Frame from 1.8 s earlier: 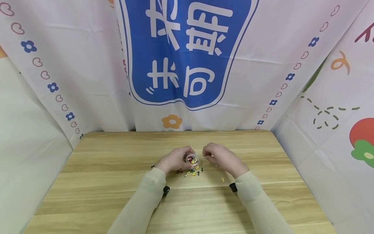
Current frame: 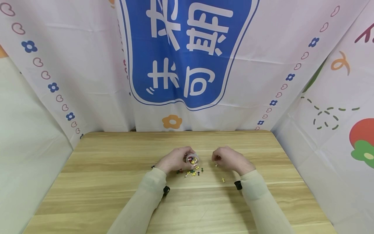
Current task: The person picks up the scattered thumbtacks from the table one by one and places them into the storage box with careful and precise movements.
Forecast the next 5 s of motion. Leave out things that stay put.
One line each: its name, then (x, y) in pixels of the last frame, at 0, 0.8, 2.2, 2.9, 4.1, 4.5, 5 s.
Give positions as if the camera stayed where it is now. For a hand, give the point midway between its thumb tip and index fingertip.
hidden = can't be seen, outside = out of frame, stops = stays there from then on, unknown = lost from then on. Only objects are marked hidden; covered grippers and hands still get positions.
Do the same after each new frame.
white thumbtack: (216, 165) (216, 164) (197, 157) hidden hidden hidden hidden
right hand: (210, 162) (212, 166) (193, 159) (194, 157) (214, 174) (219, 178) (215, 175)

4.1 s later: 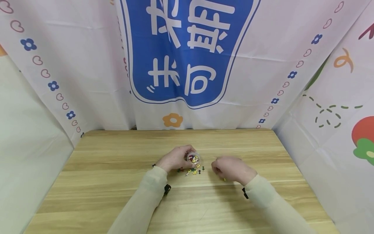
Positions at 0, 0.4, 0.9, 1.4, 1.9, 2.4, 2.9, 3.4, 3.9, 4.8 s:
yellow thumbtack: (224, 179) (224, 177) (220, 174) (209, 164) (198, 156) (197, 155) hidden hidden hidden hidden
left hand: (190, 160) (190, 160) (190, 160) (190, 160) (190, 160) (190, 160) (190, 160) (192, 157) (183, 146) (176, 166)
right hand: (215, 172) (220, 177) (216, 173) (205, 165) (194, 158) (191, 156) (193, 150) (192, 154) (192, 153) (198, 149)

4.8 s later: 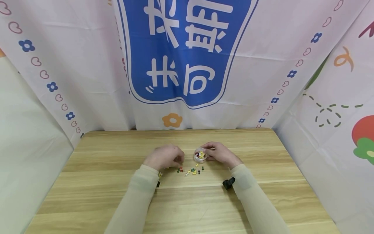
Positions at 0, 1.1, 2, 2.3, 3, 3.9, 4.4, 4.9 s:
red thumbtack: (182, 170) (182, 170) (182, 170) (182, 170) (182, 170) (182, 170) (185, 164) (191, 156)
left hand: (176, 166) (179, 164) (193, 155) (193, 155) (179, 165) (176, 170) (180, 164) (187, 156)

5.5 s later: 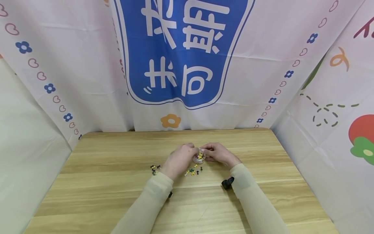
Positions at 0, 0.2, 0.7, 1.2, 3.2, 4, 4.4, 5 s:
yellow thumbtack: (196, 166) (196, 166) (196, 166) (196, 166) (190, 165) (190, 157) (195, 156) hidden
left hand: (191, 156) (192, 157) (190, 161) (191, 168) (182, 168) (185, 157) (189, 156) (193, 156)

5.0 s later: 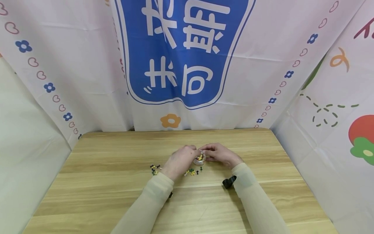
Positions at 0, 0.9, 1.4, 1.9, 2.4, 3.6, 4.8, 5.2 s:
left hand: (192, 156) (185, 168) (186, 173) (185, 171) (182, 171) (190, 157) (189, 167) (188, 167)

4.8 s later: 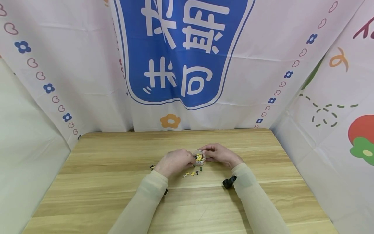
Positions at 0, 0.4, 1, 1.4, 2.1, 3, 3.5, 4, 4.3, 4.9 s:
green thumbtack: (193, 166) (193, 166) (193, 166) (191, 166) (188, 165) (194, 157) hidden hidden hidden hidden
left hand: (189, 167) (188, 168) (187, 168) (184, 170) (179, 168) (188, 158) (192, 158) (190, 160) (188, 165) (182, 171)

